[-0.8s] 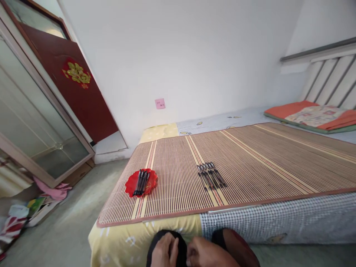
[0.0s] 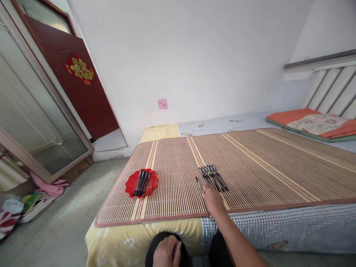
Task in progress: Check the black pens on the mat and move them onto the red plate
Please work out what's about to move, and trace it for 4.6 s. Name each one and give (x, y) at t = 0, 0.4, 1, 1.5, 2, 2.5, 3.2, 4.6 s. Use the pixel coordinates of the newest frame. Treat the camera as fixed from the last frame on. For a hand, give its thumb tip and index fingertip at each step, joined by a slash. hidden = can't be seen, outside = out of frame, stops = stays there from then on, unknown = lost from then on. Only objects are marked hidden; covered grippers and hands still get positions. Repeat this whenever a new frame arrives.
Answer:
black pen barrel: (201, 188) (173, 214) (174, 225) (175, 226) (176, 226) (176, 226) (177, 226) (181, 224)
black pen refill with tip: (205, 179) (205, 179) (205, 179) (205, 179) (205, 179) (207, 182) (196, 186) (196, 219)
left hand: (178, 242)/(178, 251) (175, 221)/(179, 219) (180, 227)/(183, 239) (181, 228)/(184, 238) (181, 229)/(185, 238) (182, 229)/(184, 240) (183, 229)/(185, 242) (195, 230)/(195, 235)
right hand: (207, 194)/(204, 192) (187, 222)/(185, 222) (211, 190)/(208, 190) (210, 190)/(209, 190) (210, 191)/(208, 192) (209, 192)/(208, 192) (202, 191)/(198, 189) (196, 206)/(193, 208)

